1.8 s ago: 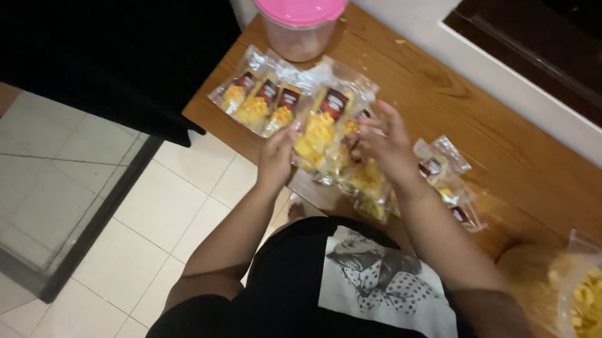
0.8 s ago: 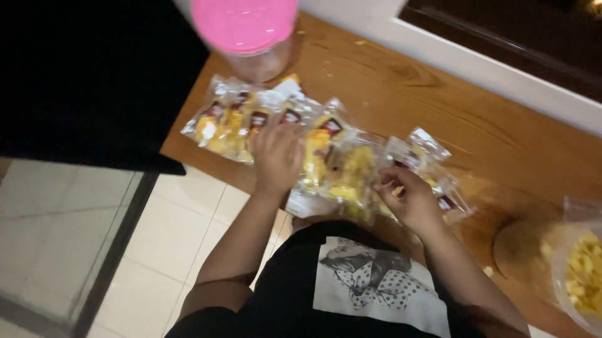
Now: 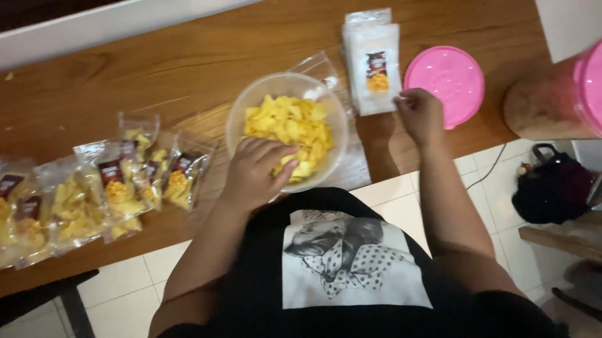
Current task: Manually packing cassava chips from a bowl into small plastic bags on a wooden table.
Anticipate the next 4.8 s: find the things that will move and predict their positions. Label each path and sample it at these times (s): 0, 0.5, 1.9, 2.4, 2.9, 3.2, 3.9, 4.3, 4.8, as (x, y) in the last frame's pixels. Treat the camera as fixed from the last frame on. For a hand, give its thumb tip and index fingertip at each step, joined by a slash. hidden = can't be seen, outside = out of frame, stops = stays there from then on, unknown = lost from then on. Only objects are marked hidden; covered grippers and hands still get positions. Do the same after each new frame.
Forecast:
clear bag of cassava chips: (375, 70) (374, 66) (282, 131) (277, 131) (282, 128) (280, 128) (286, 128) (276, 111) (306, 92)
left hand: (295, 161)/(298, 150) (297, 163)/(297, 150) (315, 170)/(289, 151) (317, 172)/(297, 157) (315, 177)/(297, 162) (312, 174)/(295, 163) (316, 176)/(291, 166) (309, 172)/(294, 154) (292, 147)/(293, 125)
right hand: (398, 99)/(402, 93) (347, 87)/(348, 75) (304, 202)/(286, 145) (305, 168)/(313, 162) (310, 172)/(308, 166) (311, 169)/(310, 166) (308, 164)/(306, 165) (303, 159)/(308, 161) (291, 156)/(296, 154)

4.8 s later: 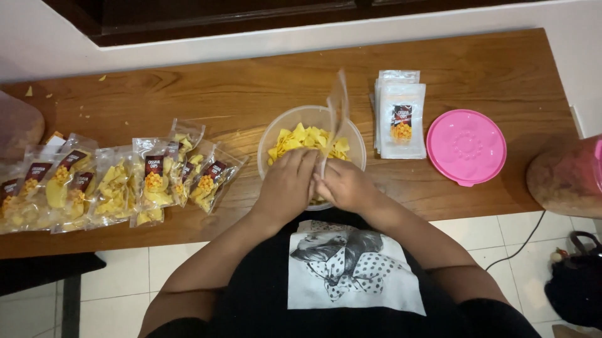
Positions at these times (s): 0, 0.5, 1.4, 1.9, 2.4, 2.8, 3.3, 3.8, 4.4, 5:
clear bag of cassava chips: (334, 127) (353, 139) (310, 135) (287, 151) (308, 158) (288, 152) (218, 153) (248, 166) (245, 159) (264, 158)
left hand: (313, 173)/(317, 153) (319, 172)/(316, 168) (340, 220)/(329, 170) (330, 165)/(319, 127) (298, 160)/(298, 123) (292, 172)/(265, 118) (234, 165)/(210, 120) (268, 178)/(247, 140) (267, 173)/(237, 134) (288, 181)/(249, 117)
right hand: (310, 180)/(315, 180) (322, 169)/(336, 171) (326, 185)/(341, 181) (327, 178)/(334, 156) (359, 160)/(337, 173) (332, 151)/(317, 160) (291, 148)/(285, 123) (298, 184)/(281, 151) (299, 165)/(287, 147) (338, 147)/(333, 119)

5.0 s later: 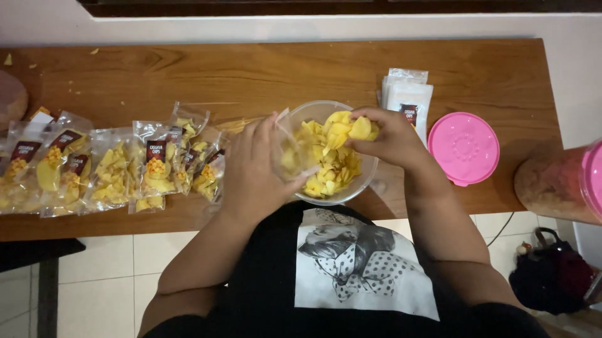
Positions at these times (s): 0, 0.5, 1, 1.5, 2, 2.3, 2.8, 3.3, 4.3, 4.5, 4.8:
left hand: (306, 176)/(276, 112) (316, 175)/(292, 126) (316, 169)/(298, 125) (319, 166)/(298, 125) (319, 165)/(298, 123) (318, 172)/(302, 125) (319, 170)/(294, 123) (320, 165)/(292, 128) (301, 173)/(277, 128) (304, 176)/(281, 127) (319, 175)/(295, 129)
right hand: (353, 144)/(350, 116) (339, 147)/(342, 118) (335, 156)/(336, 135) (330, 139)/(336, 124) (326, 151)/(328, 130) (330, 142)/(334, 126) (330, 130)/(328, 129) (325, 159)/(314, 121) (322, 160)/(317, 137) (333, 152)/(330, 126) (326, 142)/(326, 119)

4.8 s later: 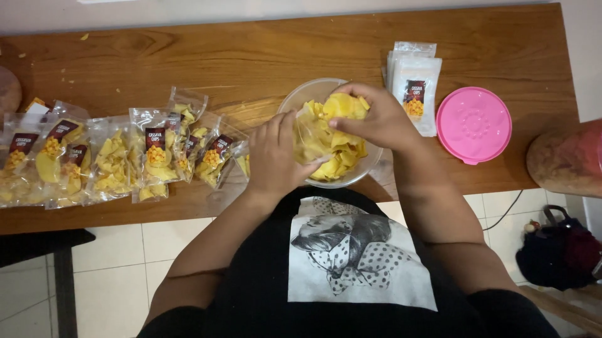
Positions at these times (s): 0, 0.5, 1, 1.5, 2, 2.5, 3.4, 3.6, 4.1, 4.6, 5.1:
clear bag of cassava chips: (293, 146) (296, 145) (295, 144) (303, 141) (262, 136) (285, 139) (295, 145) (297, 147) stops
left hand: (324, 157)/(297, 110) (325, 156)/(300, 110) (325, 155)/(297, 110) (331, 156)/(299, 111) (297, 150)/(249, 101) (318, 166)/(282, 107) (330, 165)/(298, 112) (332, 162)/(303, 113) (330, 160)/(304, 114) (332, 156)/(305, 110) (333, 158)/(308, 108)
right hand: (330, 122)/(329, 97) (330, 137)/(327, 105) (349, 132)/(326, 99) (354, 140)/(329, 97) (319, 179)/(318, 128) (338, 129)/(334, 105) (338, 105)/(332, 114) (335, 127)/(335, 119) (325, 118)/(324, 110) (322, 128)/(328, 119) (343, 134)/(347, 111)

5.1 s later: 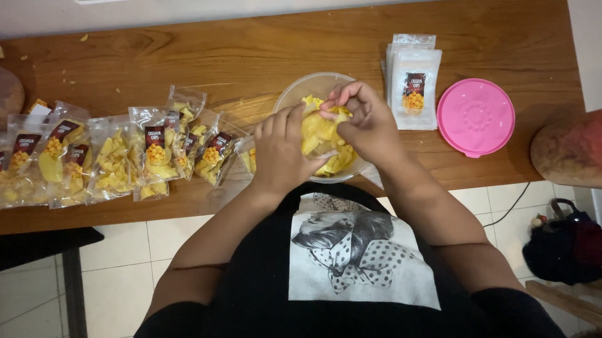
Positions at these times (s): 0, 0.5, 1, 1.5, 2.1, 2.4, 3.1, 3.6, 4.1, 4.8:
clear bag of cassava chips: (296, 141) (296, 140) (298, 143) (291, 143) (301, 177) (305, 185) (306, 180) (296, 174) (297, 165) (298, 164)
left hand: (331, 153)/(304, 104) (331, 146)/(297, 102) (333, 144)/(310, 97) (328, 142)/(314, 92) (303, 173)/(338, 149) (314, 172)/(337, 157) (308, 158)/(326, 156) (297, 171)/(327, 152) (308, 172)/(319, 146) (292, 155)/(297, 136)
right hand: (340, 129)/(342, 106) (343, 118)/(342, 98) (337, 115)/(324, 115) (324, 151)/(313, 143) (334, 145)/(331, 144) (326, 156)/(314, 142) (342, 150)/(324, 146) (369, 91)/(368, 84) (322, 122)/(329, 118) (348, 101)/(348, 89)

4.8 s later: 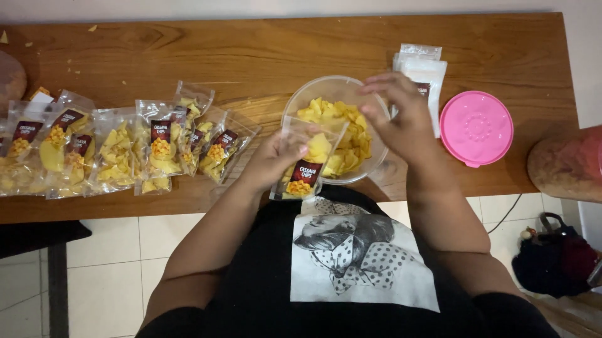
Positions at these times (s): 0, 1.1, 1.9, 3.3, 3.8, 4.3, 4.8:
clear bag of cassava chips: (307, 161) (323, 165) (178, 176) outside stops
bunch of filled chip bags: (162, 148) (162, 148) (162, 148) (190, 152) (206, 142) (217, 143) (229, 142)
clear bag of cassava chips: (57, 136) (57, 136) (57, 136) (57, 136) (83, 116) (90, 107) (99, 84)
left hand: (301, 153)/(306, 135) (325, 137)/(328, 134) (202, 197)/(206, 170) (158, 150)/(125, 133) (170, 161)/(149, 146) (179, 152)/(165, 140) (211, 151)/(210, 147)
right hand: (359, 102)/(360, 91) (328, 136)/(327, 137) (252, 141)/(262, 108) (230, 144)/(256, 147) (206, 130)/(253, 112) (222, 137)/(255, 106) (225, 129)/(254, 107)

